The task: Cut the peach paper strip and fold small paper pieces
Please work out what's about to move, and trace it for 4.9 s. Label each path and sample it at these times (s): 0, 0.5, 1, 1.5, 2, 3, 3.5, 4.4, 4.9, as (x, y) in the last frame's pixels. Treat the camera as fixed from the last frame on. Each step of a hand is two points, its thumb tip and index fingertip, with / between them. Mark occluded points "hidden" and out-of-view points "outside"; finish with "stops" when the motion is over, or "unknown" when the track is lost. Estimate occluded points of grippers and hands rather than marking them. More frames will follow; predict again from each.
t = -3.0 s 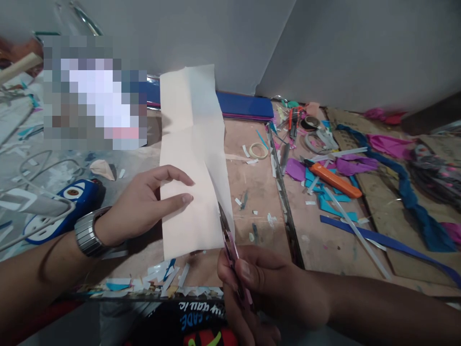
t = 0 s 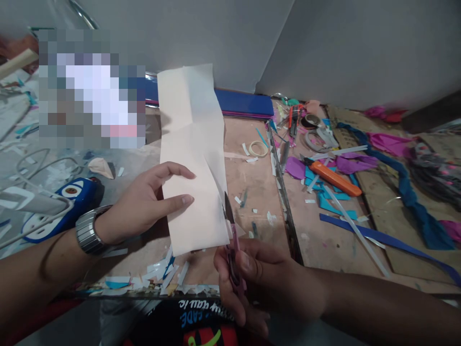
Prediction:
peach paper strip: (194, 160) (194, 159) (194, 159) (195, 159) (196, 159) (197, 160) (196, 168) (195, 173) (202, 179)
pink thread snips: (234, 241) (234, 241) (233, 241) (233, 241) (234, 242) (230, 253) (227, 265) (223, 284) (229, 278)
left hand: (194, 196)/(190, 179) (194, 196)/(190, 181) (194, 196)/(191, 181) (193, 196)/(191, 182) (194, 197)/(191, 182) (187, 181)/(183, 160) (188, 182)/(180, 152) (185, 186)/(185, 156) (187, 192)/(190, 160)
right hand: (236, 246)/(226, 281) (235, 246)/(228, 280) (233, 244)/(229, 279) (233, 246)/(231, 279) (234, 247)/(230, 279) (231, 264)/(226, 302) unknown

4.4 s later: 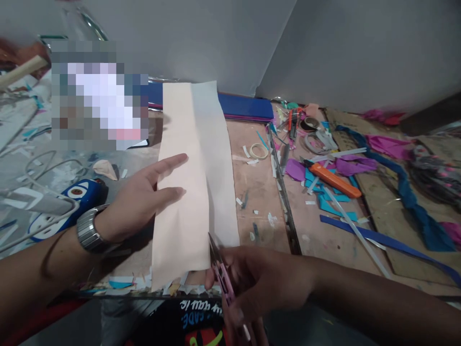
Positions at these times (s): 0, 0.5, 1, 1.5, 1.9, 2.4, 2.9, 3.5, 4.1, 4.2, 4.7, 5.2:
peach paper strip: (197, 175) (204, 181) (204, 181) (201, 185) (201, 182) (202, 181) (204, 175) (204, 174) (202, 171) (201, 171) (199, 172) (198, 173)
pink thread snips: (225, 284) (231, 278) (245, 246) (256, 218) (267, 204) (276, 198) (289, 189) (255, 228) (228, 268) (227, 265) (232, 279) (228, 259)
left hand: (187, 188)/(187, 158) (190, 193)/(193, 162) (183, 184)/(186, 161) (188, 184)/(185, 157) (189, 188)/(187, 163) (189, 187)/(186, 164) (192, 189)/(191, 164) (192, 197)/(193, 164) (192, 191)/(188, 160) stops
right hand: (238, 321)/(208, 299) (246, 322)/(219, 299) unknown

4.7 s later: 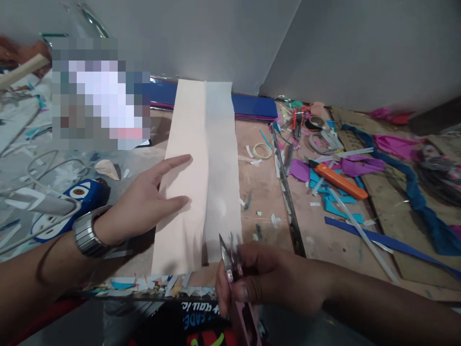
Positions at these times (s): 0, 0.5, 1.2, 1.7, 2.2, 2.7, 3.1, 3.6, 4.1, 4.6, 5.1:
peach paper strip: (202, 173) (200, 173) (197, 172) (200, 172) (199, 171) (199, 170) (198, 169) (198, 172) (203, 185) stops
pink thread snips: (236, 284) (232, 263) (241, 300) (233, 292) (225, 286) (227, 314) (223, 277) (232, 274) (232, 274) (232, 273) (225, 274)
left hand: (190, 195)/(191, 158) (192, 194)/(188, 157) (194, 186)/(187, 154) (194, 186)/(188, 153) (193, 184)/(186, 153) (192, 183)/(185, 151) (191, 178)/(181, 149) (192, 184)/(183, 149) (193, 193)/(179, 136) (195, 198)/(185, 143) (198, 202)/(192, 162)
right hand: (230, 290)/(222, 313) (239, 248)/(237, 291) (232, 298)/(223, 305) unknown

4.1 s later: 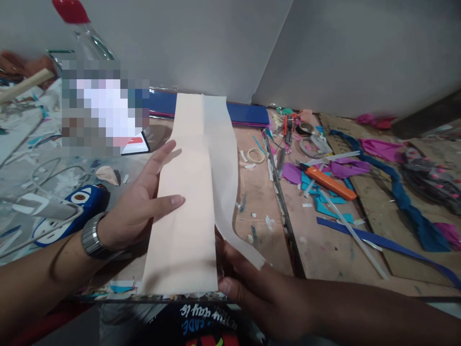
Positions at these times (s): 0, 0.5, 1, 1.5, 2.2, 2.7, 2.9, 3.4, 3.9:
left hand: (189, 195)/(176, 143) (191, 200)/(182, 149) (195, 203)/(189, 167) (198, 209)/(192, 171) (200, 210)/(196, 173) (196, 210)/(196, 171) (196, 210)/(195, 172) (200, 209)/(195, 172) (201, 209)/(195, 173)

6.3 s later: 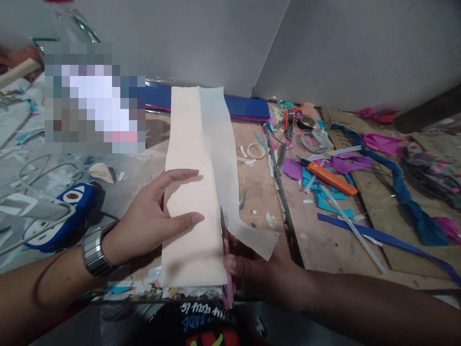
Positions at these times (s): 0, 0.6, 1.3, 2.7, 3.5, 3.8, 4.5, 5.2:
peach paper strip: (202, 185) (203, 189) (202, 189) (201, 195) (201, 196) (202, 196) (201, 199) (202, 202)
pink thread snips: (227, 258) (227, 253) (229, 254) (228, 251) (230, 250) stops
left hand: (203, 213)/(198, 177) (202, 209)/(200, 190) (200, 209)/(200, 190) (196, 206)/(198, 186) (199, 210)/(202, 186) (200, 209)/(202, 184) (195, 196)/(190, 178) (197, 202)/(194, 187)
right hand: (223, 262)/(204, 252) (224, 260)/(218, 254) (226, 260)/(214, 247) (226, 257)/(221, 253) (226, 252)/(221, 247) (228, 250)/(225, 249) (225, 255)/(222, 251) (229, 251)/(220, 248)

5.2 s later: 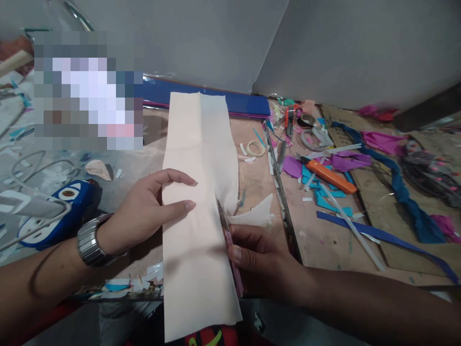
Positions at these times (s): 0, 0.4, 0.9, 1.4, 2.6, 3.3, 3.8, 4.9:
left hand: (196, 200)/(193, 184) (196, 200)/(193, 186) (195, 201)/(193, 186) (195, 202)/(193, 187) (199, 203)/(198, 192) (196, 199)/(194, 169) (193, 199)/(189, 164) (193, 203)/(192, 166)
right hand: (228, 249)/(219, 246) (228, 247)/(219, 249) (228, 245)/(218, 248) (228, 245)/(220, 249) (226, 246)/(223, 239) (220, 254)/(219, 244) (226, 249)/(204, 246) (222, 257)/(218, 244)

